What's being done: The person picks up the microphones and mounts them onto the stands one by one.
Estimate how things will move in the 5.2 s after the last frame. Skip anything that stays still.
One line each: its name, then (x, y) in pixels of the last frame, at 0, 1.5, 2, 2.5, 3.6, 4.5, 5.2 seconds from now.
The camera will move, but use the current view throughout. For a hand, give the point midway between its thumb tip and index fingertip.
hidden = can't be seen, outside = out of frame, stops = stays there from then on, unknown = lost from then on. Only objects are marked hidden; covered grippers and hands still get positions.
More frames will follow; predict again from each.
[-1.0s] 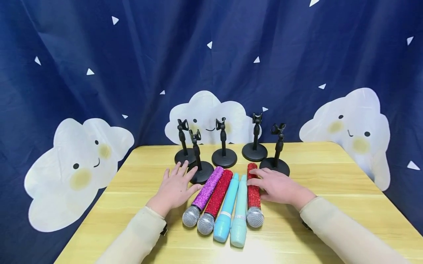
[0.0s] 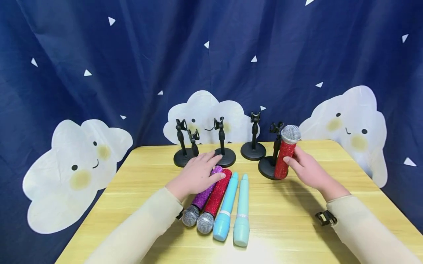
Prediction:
red glitter microphone: (286, 153) (297, 143) (283, 136) (269, 143) (272, 145) (275, 150) (273, 149)
black microphone stand: (275, 153) (277, 166) (273, 186) (269, 191) stops
left hand: (222, 165) (284, 153) (278, 176) (274, 184) stops
right hand: (283, 155) (296, 141) (280, 134) (265, 147) (262, 153) (263, 161) (265, 161)

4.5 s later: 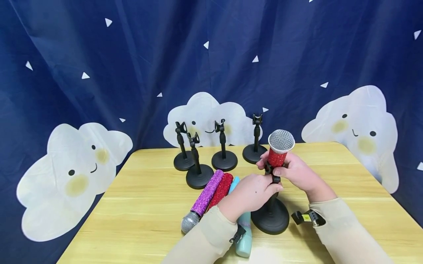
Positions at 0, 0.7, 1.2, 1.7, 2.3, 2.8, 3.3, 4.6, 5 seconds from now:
right hand: (265, 166) (268, 167) (269, 168) (275, 219) (269, 217) (270, 219) (268, 217) (274, 206) (274, 195)

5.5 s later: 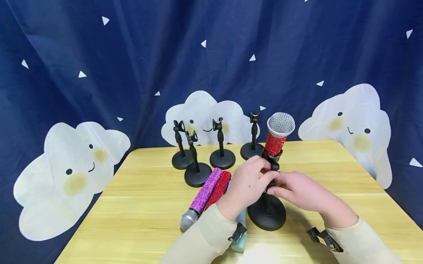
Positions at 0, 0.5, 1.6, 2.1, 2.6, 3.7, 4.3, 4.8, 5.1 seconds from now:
red glitter microphone: (276, 142) (281, 122) (278, 131) (277, 130) (278, 132) stops
left hand: (275, 173) (279, 158) (277, 165) stops

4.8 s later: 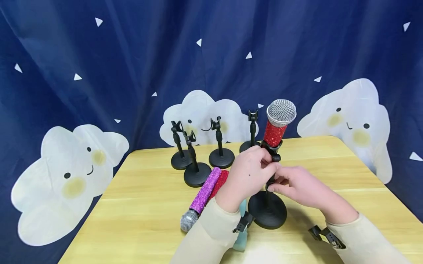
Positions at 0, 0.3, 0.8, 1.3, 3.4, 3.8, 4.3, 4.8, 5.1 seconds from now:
red glitter microphone: (275, 131) (277, 132) (277, 132) (276, 134) (297, 93) stops
mint green microphone: (241, 238) (241, 238) (241, 238) (241, 238) (241, 238) (241, 238) (241, 238) (237, 215) (245, 206)
black microphone stand: (270, 187) (270, 186) (276, 191) (280, 190) (290, 136) stops
left hand: (274, 165) (275, 165) (275, 167) (263, 206) (285, 171) (276, 176) (237, 181) unknown
right hand: (270, 188) (272, 189) (273, 190) (275, 214) unknown

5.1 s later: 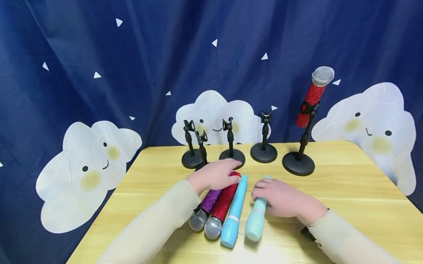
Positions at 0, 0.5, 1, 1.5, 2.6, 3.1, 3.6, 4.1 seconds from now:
mint green microphone: (258, 210) (284, 159) (297, 154) (299, 152) (273, 148) (267, 149) (266, 156) (267, 159)
black microphone stand: (264, 138) (264, 138) (265, 138) (267, 151) (266, 199) stops
left hand: (240, 171) (260, 136) (267, 128) (270, 138) (269, 195) stops
right hand: (260, 204) (285, 172) (294, 160) (296, 155) (267, 150) (261, 161) (261, 165) (262, 166)

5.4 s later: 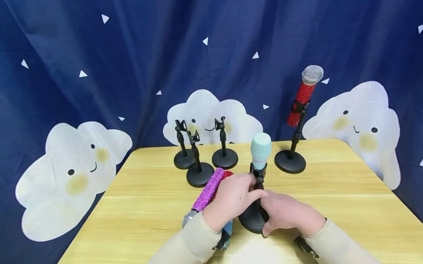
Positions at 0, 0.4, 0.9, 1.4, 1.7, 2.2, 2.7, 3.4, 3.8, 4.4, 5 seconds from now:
mint green microphone: (260, 157) (260, 157) (265, 158) (264, 158) (261, 157) (260, 157) (263, 157) (263, 157) (263, 155) (261, 141) (260, 139)
black microphone stand: (257, 201) (257, 201) (257, 201) (257, 201) (257, 201) (257, 201) (257, 201) (257, 199) (258, 200) (258, 193) (258, 192)
left hand: (260, 193) (259, 194) (259, 192) (259, 193) (257, 192) (260, 191) (260, 191) (260, 186) (260, 185) (261, 173) (261, 172)
right hand: (262, 224) (260, 223) (259, 221) (259, 221) (260, 222) (261, 223) (261, 223) (258, 215) (260, 199) (256, 193) (260, 193)

